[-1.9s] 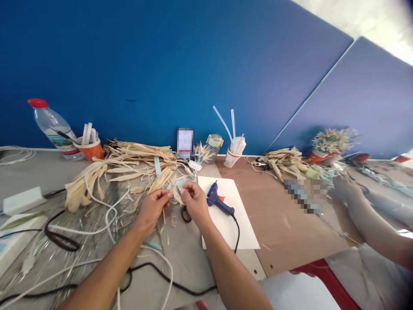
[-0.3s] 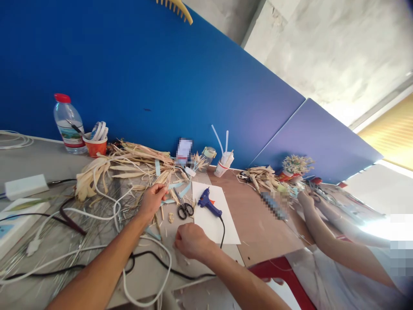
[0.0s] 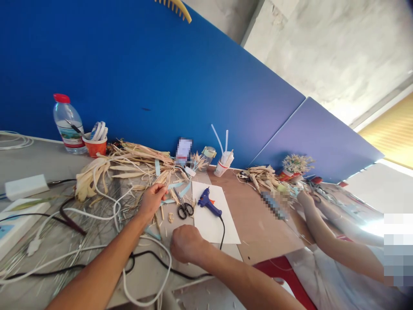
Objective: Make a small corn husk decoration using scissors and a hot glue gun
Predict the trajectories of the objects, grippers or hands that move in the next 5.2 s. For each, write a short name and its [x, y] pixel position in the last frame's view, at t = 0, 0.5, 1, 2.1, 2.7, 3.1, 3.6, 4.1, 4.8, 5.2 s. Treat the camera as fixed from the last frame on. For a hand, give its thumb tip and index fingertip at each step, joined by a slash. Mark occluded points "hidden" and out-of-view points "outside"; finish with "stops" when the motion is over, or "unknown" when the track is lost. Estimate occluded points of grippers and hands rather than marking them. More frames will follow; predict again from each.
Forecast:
right hand: [178, 248]/[177, 245] [174, 198]/[174, 193] [168, 194]/[167, 193] [168, 193]/[170, 194] [168, 197]/[168, 196] [169, 201]/[163, 197] [168, 199]/[164, 200] [172, 193]/[176, 184] [173, 193]/[177, 183] [171, 193]/[174, 187]

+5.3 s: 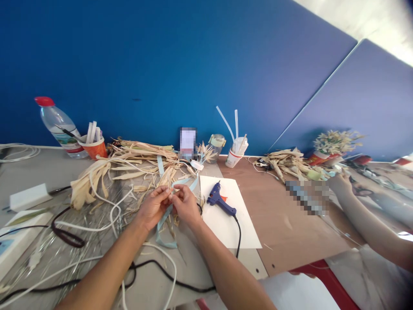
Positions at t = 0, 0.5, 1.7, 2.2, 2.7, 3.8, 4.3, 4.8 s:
blue hot glue gun: [217, 198] [217, 198] [217, 198] [217, 198] [217, 198] [233, 187] [193, 188] [188, 194]
small corn husk piece: [172, 191] [178, 192] [179, 193] [179, 192] [170, 191] [169, 188] [165, 186] hidden
left hand: [172, 190]/[170, 190] [180, 195]/[180, 195] [181, 194]/[179, 196] [178, 195]/[175, 196] [174, 191]/[169, 192] [172, 191]/[169, 193] [167, 189]/[166, 192] unknown
right hand: [171, 195]/[174, 187] [178, 190]/[179, 193] [180, 189]/[181, 193] [186, 185]/[186, 184] [219, 185]/[217, 183] [226, 197]/[225, 188] [187, 198]/[185, 197] [184, 203]/[184, 205]

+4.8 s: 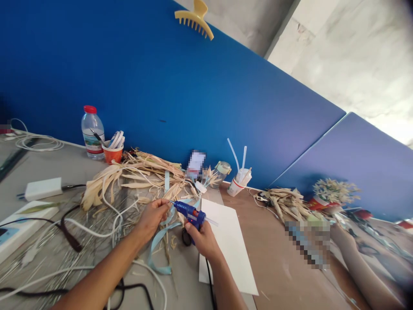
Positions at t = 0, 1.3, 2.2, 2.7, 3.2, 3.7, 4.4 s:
blue hot glue gun: [192, 215] [193, 214] [199, 211] stops
right hand: [187, 223]/[186, 226] [188, 221]/[186, 224] [194, 216]/[193, 228] [196, 215]/[193, 227] [202, 214]/[197, 226] [203, 215]/[197, 227] [197, 217]/[194, 229]

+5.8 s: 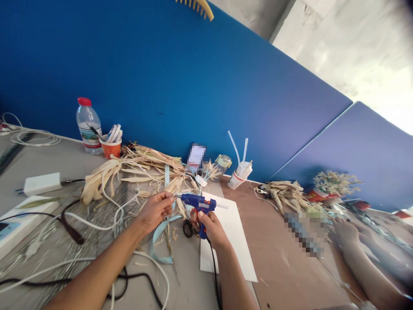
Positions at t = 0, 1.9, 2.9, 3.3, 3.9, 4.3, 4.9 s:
blue hot glue gun: [200, 205] [198, 206] [196, 207] [208, 200] [222, 205] [222, 218] [224, 227]
left hand: [176, 199]/[171, 200] [175, 199]/[174, 199] [172, 200]/[173, 200] [174, 200]/[173, 200] [177, 201]/[174, 202] [177, 204]/[173, 201] [179, 206]/[177, 204]
right hand: [198, 211]/[195, 222] [194, 212]/[192, 220] [193, 212]/[193, 223] [207, 205]/[197, 206] [214, 209]/[217, 207] [221, 227]/[225, 220] [197, 210]/[193, 206]

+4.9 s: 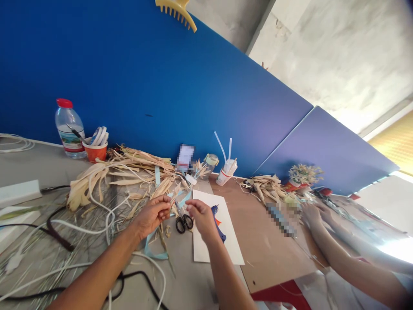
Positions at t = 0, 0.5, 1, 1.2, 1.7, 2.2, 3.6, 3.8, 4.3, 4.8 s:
small corn husk piece: [173, 200] [175, 204] [177, 204] stops
left hand: [172, 205]/[170, 202] [178, 206]/[175, 207] [180, 206]/[178, 207] [179, 206]/[176, 209] [176, 207]/[174, 210] [176, 207]/[175, 209] stops
right hand: [190, 206]/[185, 203] [177, 206]/[176, 205] [178, 205]/[180, 206] [177, 205]/[179, 206] [186, 198]/[186, 203] [187, 201]/[187, 204] [180, 203]/[182, 207] [184, 199]/[184, 206] [183, 202]/[185, 206] [183, 204]/[183, 203]

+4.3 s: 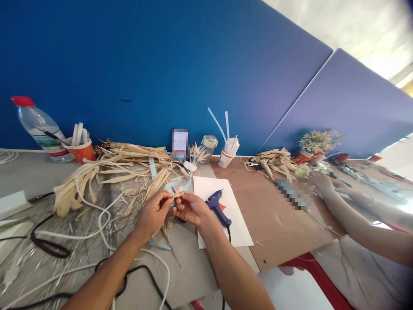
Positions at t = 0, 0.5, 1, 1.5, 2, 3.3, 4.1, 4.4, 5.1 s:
small corn husk piece: [175, 196] [174, 194] [173, 197] [174, 195] [173, 194] [173, 194] [159, 184] [148, 182] [156, 185]
left hand: [171, 199]/[173, 200] [170, 198]/[171, 198] [172, 198]/[173, 201] [175, 199]/[176, 201] [173, 197]/[175, 202] [174, 198]/[174, 203] [162, 190]/[160, 188] [154, 187]/[150, 187] [161, 189]/[159, 191]
right hand: [179, 193]/[181, 197] [178, 195]/[178, 195] [173, 199]/[176, 197] [174, 198]/[176, 197] [174, 197]/[175, 194] [173, 197]/[174, 197] [187, 187]/[186, 183] [184, 191]/[182, 187] [174, 185]/[175, 189]

